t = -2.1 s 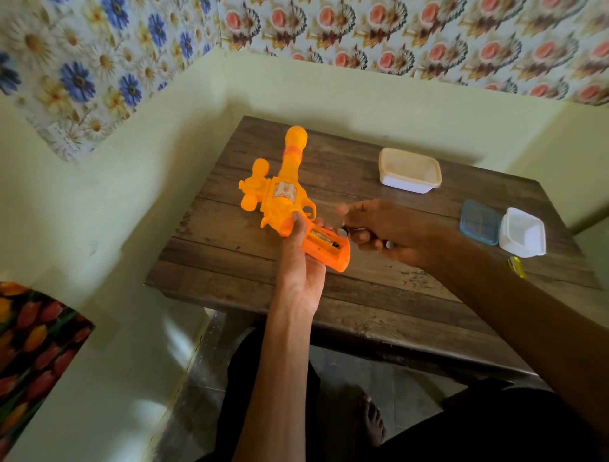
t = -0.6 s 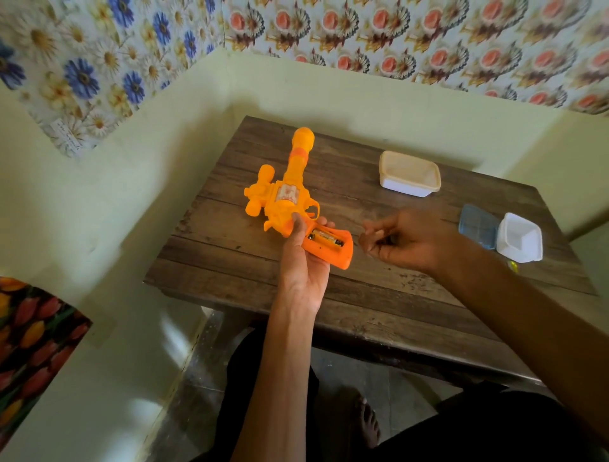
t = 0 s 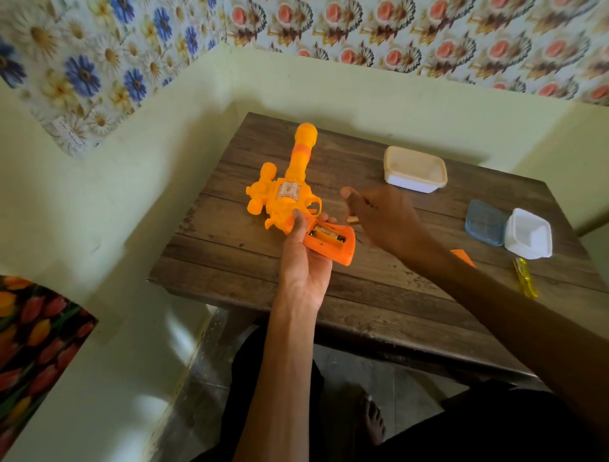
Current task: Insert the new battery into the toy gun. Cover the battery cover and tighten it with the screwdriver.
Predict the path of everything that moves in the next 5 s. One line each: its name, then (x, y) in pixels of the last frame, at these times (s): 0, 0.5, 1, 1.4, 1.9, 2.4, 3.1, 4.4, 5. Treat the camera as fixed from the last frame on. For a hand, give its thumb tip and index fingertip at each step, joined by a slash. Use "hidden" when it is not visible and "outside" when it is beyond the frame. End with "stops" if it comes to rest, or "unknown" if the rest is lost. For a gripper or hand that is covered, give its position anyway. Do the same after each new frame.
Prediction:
orange toy gun: (290, 196) (290, 197) (291, 197) (290, 199) (306, 203) (307, 202) (308, 196) (309, 204) (308, 203)
AA battery: (328, 234) (323, 232) (326, 232) (325, 232) (344, 241) (344, 241) hidden hidden hidden
AA battery: (353, 220) (334, 235) (328, 239) (323, 240) (341, 247) (341, 247) hidden hidden hidden
orange battery cover: (462, 256) (462, 256) (462, 256) (462, 256) (479, 263) (461, 258) (341, 248) (352, 249) (351, 248)
left hand: (302, 212)/(318, 208) (301, 210)/(318, 209) (302, 212)/(326, 218) (303, 211)/(329, 218) (320, 217)/(335, 215) (322, 217)/(333, 215) (298, 218)/(337, 219) (302, 227)/(324, 214) (298, 228)/(325, 214)
right hand: (345, 185)/(347, 220) (337, 230)/(334, 225) (338, 242)/(348, 217) (333, 246)/(340, 236) (463, 260)/(463, 263) (442, 265)/(464, 261) (328, 257)/(337, 245) (510, 289)/(501, 286) (492, 278)/(495, 289)

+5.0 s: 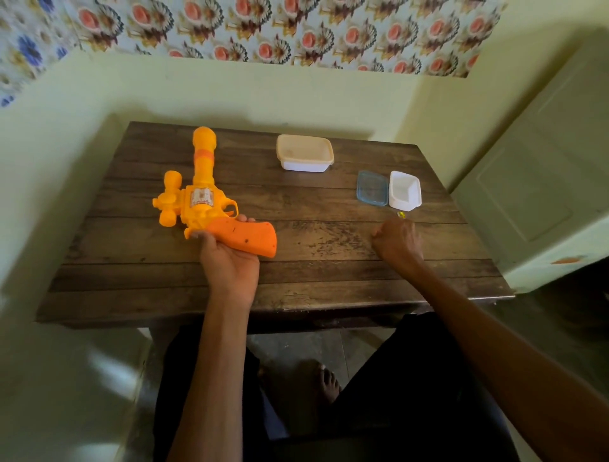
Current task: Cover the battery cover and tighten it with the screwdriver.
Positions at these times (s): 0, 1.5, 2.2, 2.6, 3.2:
orange battery cover: (245, 235) (232, 231) (245, 237) (248, 238) (243, 240)
yellow screwdriver: (402, 215) (402, 215) (402, 215) (405, 224) (253, 208)
right hand: (379, 233)/(381, 242) (261, 237)/(254, 244) (348, 232)/(347, 233) (401, 232)/(418, 225) (247, 221)/(251, 182)

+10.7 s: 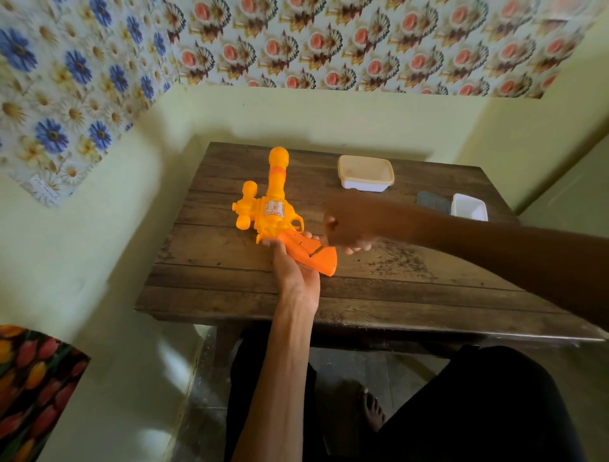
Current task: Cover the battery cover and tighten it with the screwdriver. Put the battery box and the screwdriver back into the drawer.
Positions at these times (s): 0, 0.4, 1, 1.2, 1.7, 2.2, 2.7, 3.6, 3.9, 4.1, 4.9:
orange toy gun: hidden (271, 217) (248, 221) (247, 223) (241, 225) stops
orange battery cover: hidden (308, 252) (285, 260) (284, 261) (291, 254) stops
yellow screwdriver: hidden (333, 245) (307, 253) (305, 250) (396, 239) (385, 199) (410, 211) stops
blue plastic lid: (433, 202) (433, 202) (433, 202) (433, 202) (433, 202) (433, 202) (433, 202) (449, 205) (466, 208) (461, 221) (456, 240)
small white plastic container: (469, 208) (469, 208) (469, 208) (469, 208) (469, 208) (469, 208) (469, 208) (469, 208) (469, 208) (473, 217) (472, 236)

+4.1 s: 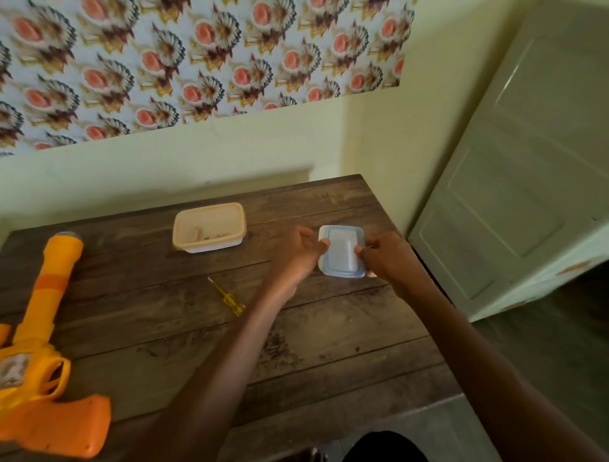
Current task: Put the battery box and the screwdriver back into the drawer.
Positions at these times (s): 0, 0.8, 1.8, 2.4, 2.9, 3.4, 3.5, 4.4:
yellow screwdriver: (229, 300) (229, 300) (230, 315) (219, 200) (240, 200) outside outside hidden
blue plastic lid: (342, 251) (324, 292) (177, 293) (140, 276) (105, 246) outside outside outside
small white plastic container: (342, 253) (322, 302) (155, 306) (119, 263) (65, 215) outside outside hidden
battery box with beige lid: (209, 228) (209, 228) (209, 228) (203, 225) (214, 229) outside outside hidden
left hand: (330, 238)/(319, 235) (311, 268)/(316, 272) (140, 281)/(142, 275) (112, 239)/(110, 236) (63, 168)/(69, 190) outside outside unknown
right hand: (354, 245)/(358, 238) (329, 267)/(318, 271) (219, 293)/(233, 303) (195, 237)/(214, 193) (190, 221)/(226, 221) outside outside unknown

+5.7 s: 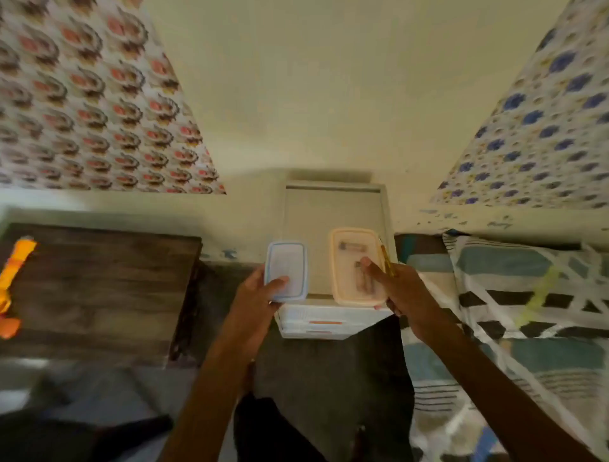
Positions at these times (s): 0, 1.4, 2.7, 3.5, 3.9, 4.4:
yellow screwdriver: (386, 260) (369, 268) (369, 271) (370, 278) stops
blue plastic lid: (286, 271) (308, 272) stops
small white plastic container: (286, 272) (308, 274) stops
battery box with beige lid: (358, 267) (347, 273) (343, 264) stops
white drawer flap with orange handle: (326, 316) (326, 316) (326, 316) (327, 316) (329, 342) (337, 338)
left hand: (287, 281)/(288, 266) (308, 277)/(294, 272) (310, 315)/(310, 314) (322, 355)/(322, 325) (318, 395)/(328, 370) (336, 361)/(338, 347)
right hand: (366, 258)/(367, 274) (352, 268)/(358, 278) (367, 265)/(371, 265) (377, 313)/(380, 304) (383, 324)/(378, 306) (383, 331)/(379, 307)

